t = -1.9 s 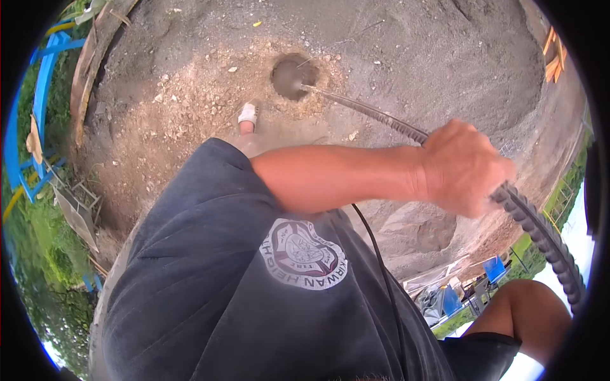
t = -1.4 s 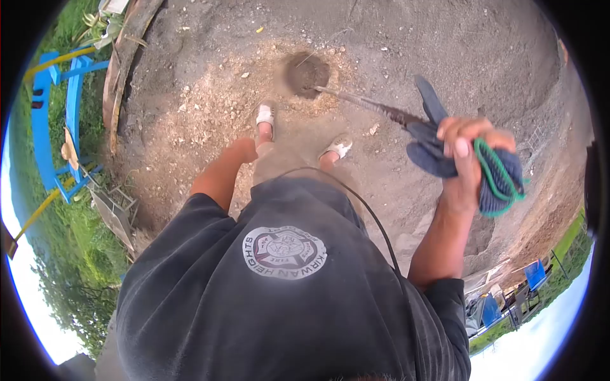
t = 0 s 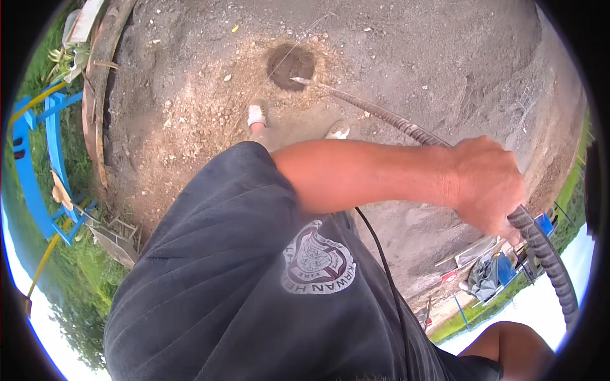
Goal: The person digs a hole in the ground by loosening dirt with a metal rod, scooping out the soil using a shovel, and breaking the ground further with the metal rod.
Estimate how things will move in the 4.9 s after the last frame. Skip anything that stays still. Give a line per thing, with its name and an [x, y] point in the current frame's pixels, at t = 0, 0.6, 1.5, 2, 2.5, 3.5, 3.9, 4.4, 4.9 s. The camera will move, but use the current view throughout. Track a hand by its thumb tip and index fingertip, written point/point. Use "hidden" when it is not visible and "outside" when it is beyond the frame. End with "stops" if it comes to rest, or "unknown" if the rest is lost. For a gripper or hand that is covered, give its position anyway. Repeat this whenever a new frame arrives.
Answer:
ribbed metal rod: [419, 134] [373, 215] [384, 221] [395, 141] [349, 259] [383, 171] [360, 176] [342, 268] [346, 255]
dark work glove with green cuff: hidden [445, 249] [472, 204] [482, 183] [359, 309] [413, 249] [447, 198] [369, 306] [354, 308]
left hand: [503, 238]/[489, 205] [268, 164]/[257, 149] [413, 279]/[407, 265] [298, 145]/[282, 117] [285, 190]/[287, 170] [450, 286]/[434, 257] [244, 154]/[233, 141] [247, 190]/[242, 185] [308, 196]/[317, 175]
right hand: [577, 225]/[565, 230] [455, 238]/[453, 242] [477, 372]/[472, 371] [502, 178]/[497, 179] [360, 308]/[361, 309] [533, 272]/[527, 272] [467, 179]/[454, 182] [367, 301]/[373, 303] [352, 309]/[353, 310]

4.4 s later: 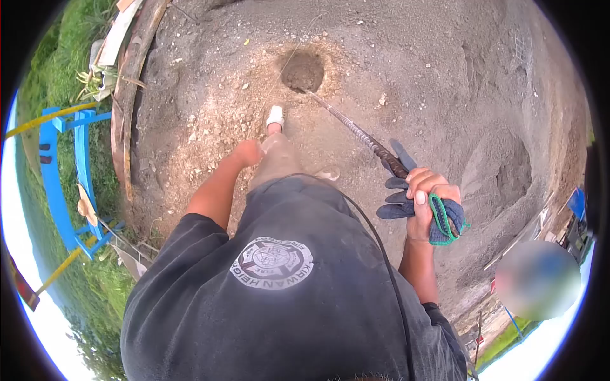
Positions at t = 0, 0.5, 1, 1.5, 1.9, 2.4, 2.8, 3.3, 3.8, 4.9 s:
ribbed metal rod: [364, 136] [378, 183] [401, 144] [392, 53] [368, 118] [379, 68] [405, 80] [340, 166] [299, 125] outside
dark work glove with green cuff: [424, 205] [405, 266] [479, 242] [537, 78] [429, 165] [459, 111] [476, 104] [352, 263] [311, 202] [446, 36]
left hand: [264, 155]/[259, 153] [328, 153]/[334, 130] [373, 146]/[368, 138] [395, 79]/[382, 71] [234, 142]/[227, 134] [262, 112]/[258, 108] [275, 83]/[271, 78] [306, 147]/[318, 127] [290, 132]/[294, 127] [280, 69]/[284, 59]
right hand: [418, 192]/[429, 199] [403, 266]/[405, 272] [513, 256]/[503, 262] [492, 34]/[494, 36] [426, 142]/[437, 149] [470, 97]/[473, 102] [488, 92]/[486, 96] [342, 254]/[351, 264] [283, 188]/[301, 203] [436, 20]/[448, 28]

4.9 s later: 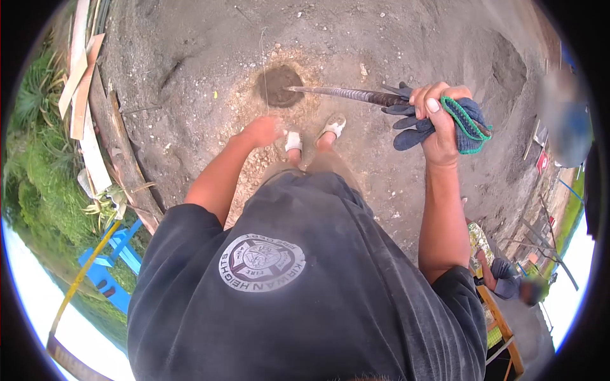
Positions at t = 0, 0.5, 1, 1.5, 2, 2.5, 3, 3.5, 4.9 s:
ribbed metal rod: [362, 95] [370, 82] [438, 108] [406, 45] [328, 59] [379, 15] [408, 66] [313, 49] [332, 58]
dark work glove with green cuff: [443, 122] [440, 129] [548, 159] [560, 70] [424, 67] outside hidden [406, 27] hidden
left hand: [284, 135]/[278, 119] [307, 132]/[299, 110] [414, 116]/[405, 110] [410, 65]/[393, 63] [216, 185]/[212, 184] [311, 66]/[304, 63] [403, 93]/[383, 89] [306, 90]/[292, 72] [474, 128]/[453, 102]
right hand: [430, 101]/[442, 104] [405, 114]/[425, 114] [563, 185]/[569, 177] [457, 3]/[463, 10] [428, 44]/[432, 50] outside unknown

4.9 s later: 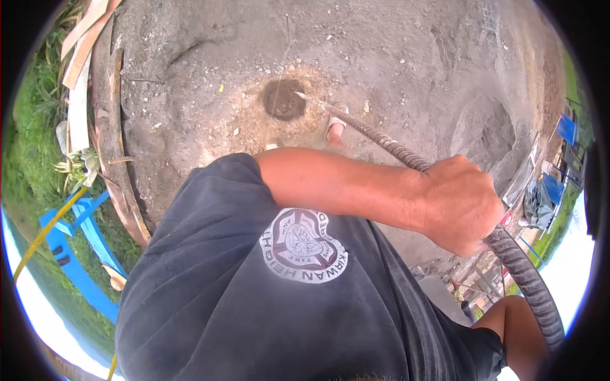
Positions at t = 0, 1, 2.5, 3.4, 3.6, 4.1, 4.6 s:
ribbed metal rod: [410, 158] [394, 92] [355, 34] [402, 88] [427, 70] [238, 41] [216, 96]
dark work glove with green cuff: hidden [469, 113] [431, 9] hidden hidden [437, 20] [255, 26]
left hand: [472, 234]/[467, 215] [330, 118]/[325, 106] [280, 123]/[273, 125] [462, 123]/[457, 114] [423, 84]/[417, 80] [219, 171]/[213, 174] [235, 187]/[231, 186]

